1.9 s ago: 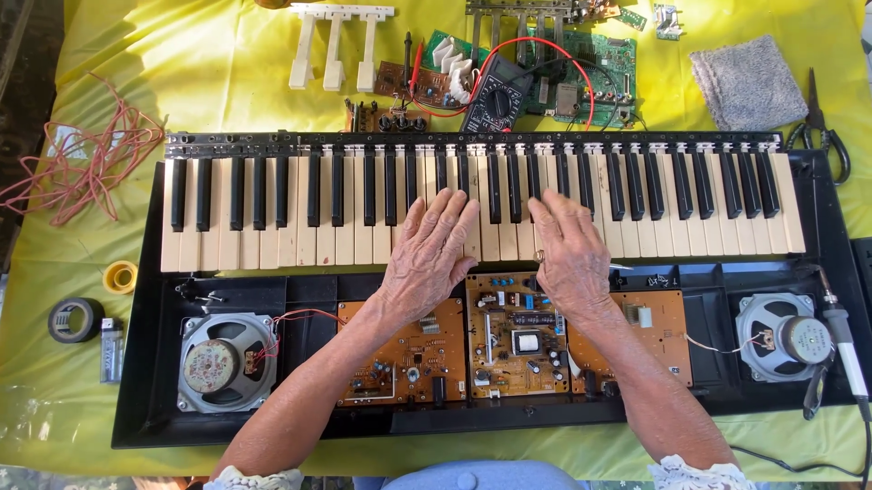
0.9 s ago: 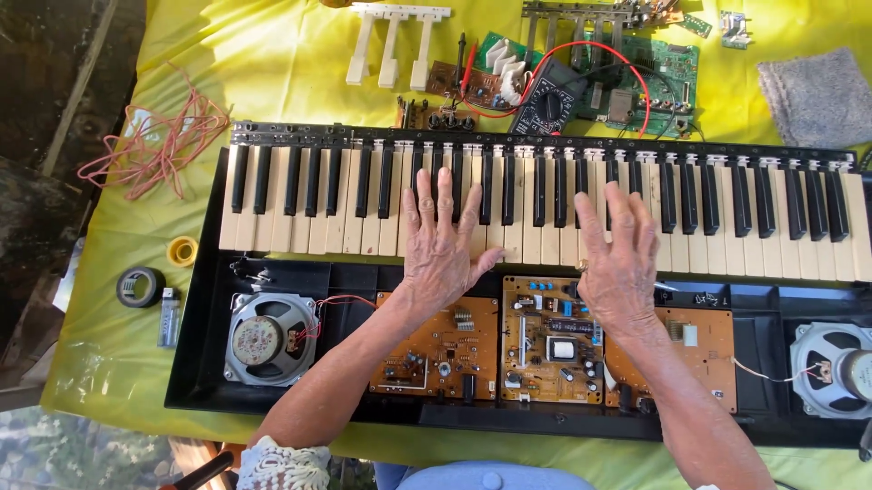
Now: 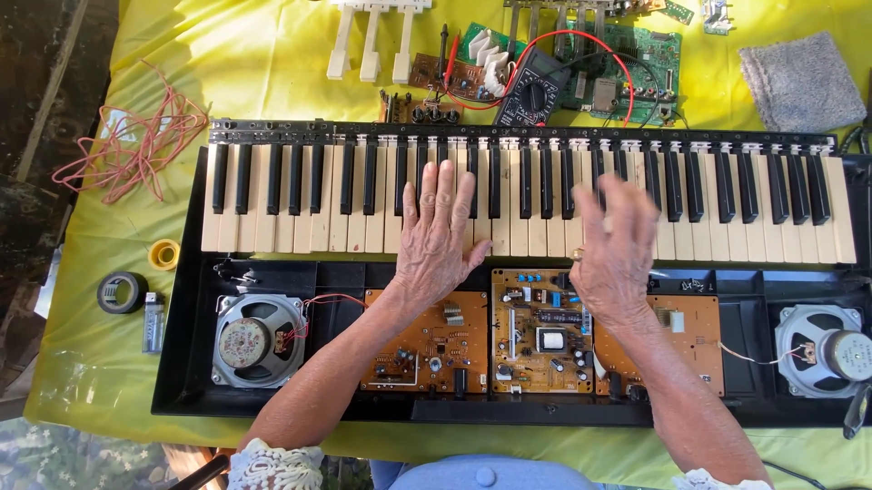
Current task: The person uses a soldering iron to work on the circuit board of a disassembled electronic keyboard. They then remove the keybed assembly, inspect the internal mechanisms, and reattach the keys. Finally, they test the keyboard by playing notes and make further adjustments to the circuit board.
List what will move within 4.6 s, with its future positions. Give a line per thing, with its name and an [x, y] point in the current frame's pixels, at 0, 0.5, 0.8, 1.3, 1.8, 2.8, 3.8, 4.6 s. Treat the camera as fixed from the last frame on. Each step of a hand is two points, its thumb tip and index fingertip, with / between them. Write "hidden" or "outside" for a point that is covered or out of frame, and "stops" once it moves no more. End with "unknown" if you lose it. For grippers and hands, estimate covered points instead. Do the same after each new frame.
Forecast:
small clear-handled tester screwdriver: hidden hidden [618, 265] [648, 270] [679, 275] [640, 273] [694, 266] [622, 262]
left hand: [491, 239]/[472, 178] [484, 244]/[513, 206] [486, 244]/[510, 215] [487, 243]/[490, 192] [492, 242]/[461, 170] [490, 237]/[486, 183] [429, 185]/[384, 131] [503, 256]/[474, 179]
right hand: [608, 229]/[585, 181] [561, 241]/[535, 208] [542, 245]/[518, 217] [572, 235]/[542, 201] [623, 231]/[606, 183] [579, 229]/[556, 189] [641, 217]/[637, 169] [558, 234]/[530, 202]

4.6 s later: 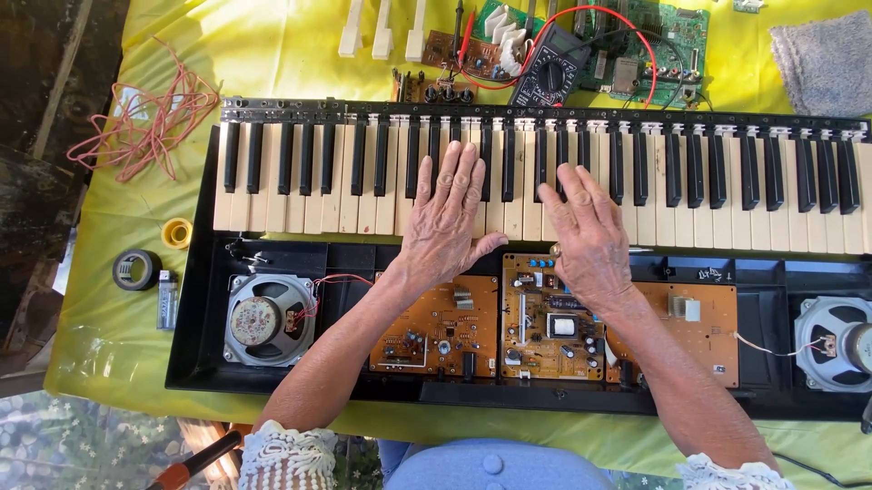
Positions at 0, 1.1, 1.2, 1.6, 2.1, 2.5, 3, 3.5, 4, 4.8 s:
small clear-handled tester screwdriver: [638, 249] hidden hidden hidden [618, 252] [606, 251] [575, 263] [567, 266] [543, 266] [544, 289]
left hand: [514, 242]/[485, 162] [512, 237]/[518, 203] [515, 238]/[523, 193] [515, 241]/[518, 200] [513, 232]/[515, 206] [508, 234]/[497, 219] [504, 234]/[499, 224] [505, 232]/[500, 216] [495, 242]/[496, 216] [437, 289]/[431, 287]
right hand: [571, 220]/[542, 187] [569, 227]/[539, 197] [559, 231]/[527, 203] [577, 225]/[548, 207] [582, 261]/[600, 219] [582, 248]/[583, 232] [545, 267]/[549, 258] [553, 263]/[543, 273] [532, 267]/[525, 271] [532, 275]/[535, 294]

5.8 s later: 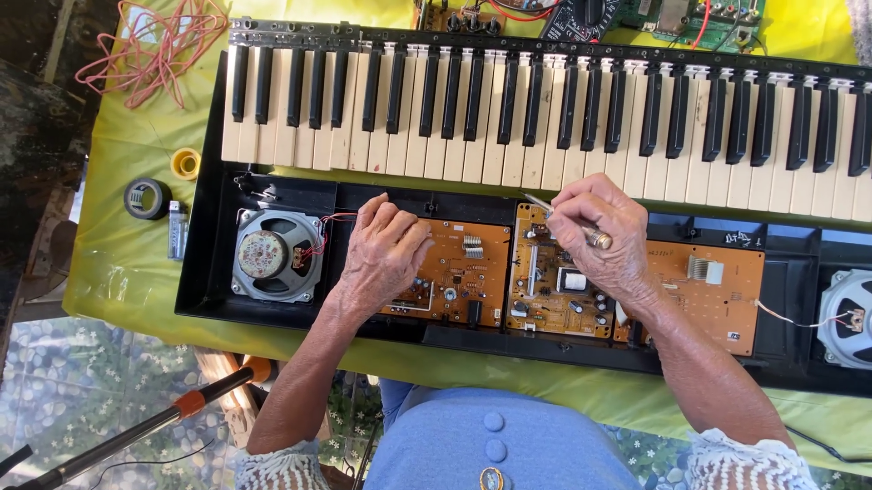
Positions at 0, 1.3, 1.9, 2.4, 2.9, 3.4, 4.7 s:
red and white speaker wire: [339, 215] [339, 215] [339, 215] [339, 215] [352, 218] [351, 251] [338, 260]
left hand: [433, 235]/[425, 230] [377, 278]/[383, 266] [294, 253]/[215, 231] [312, 243]/[277, 225] [332, 226]/[332, 216] [343, 259]/[333, 247] [377, 266]/[380, 268]
right hand: [553, 214]/[553, 226] [542, 213]/[549, 200] [553, 209]/[560, 196] [552, 211]/[562, 197] [553, 214]/[562, 198] [555, 207]/[564, 195] [549, 219]/[561, 206]

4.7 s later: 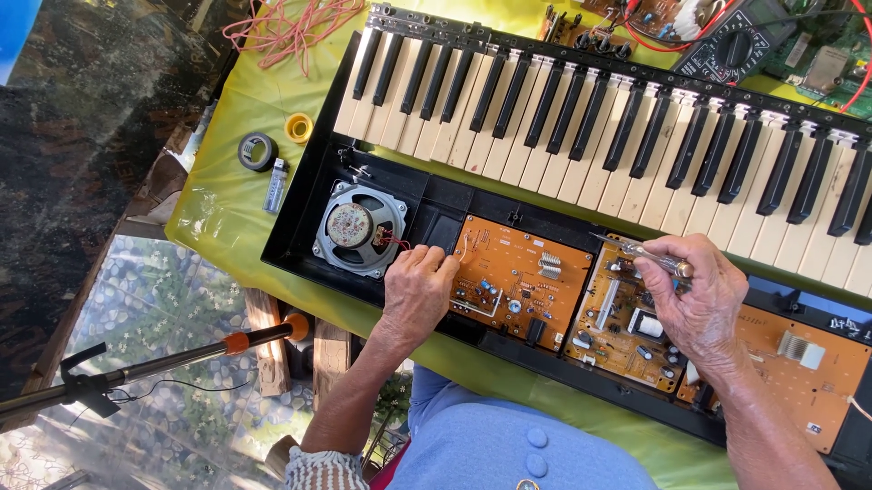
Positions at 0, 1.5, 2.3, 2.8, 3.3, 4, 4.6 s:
red and white speaker wire: [411, 246] [470, 242] [467, 240] [465, 241] [461, 244] [463, 241] [467, 240]
left hand: [447, 262]/[450, 264] [458, 252]/[470, 232] [454, 248]/[460, 239] [466, 250]/[461, 242] [449, 250]/[454, 243] [461, 248]/[459, 246] [462, 246]/[455, 251]

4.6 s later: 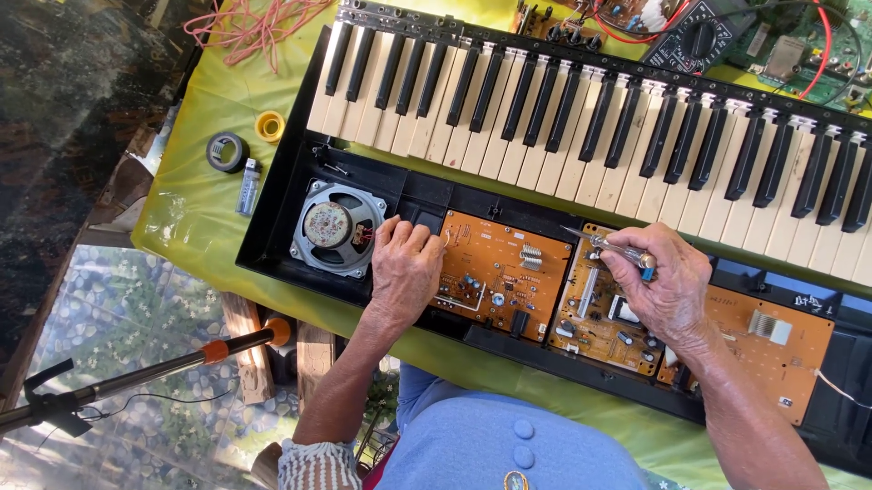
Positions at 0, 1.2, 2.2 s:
small clear-handled tester screwdriver: [610, 246] [614, 245] [629, 238]
red and white speaker wire: [446, 237] [431, 238] [429, 243]
right hand: [605, 251]/[617, 240] [609, 247]/[616, 232] [622, 240]/[634, 228]

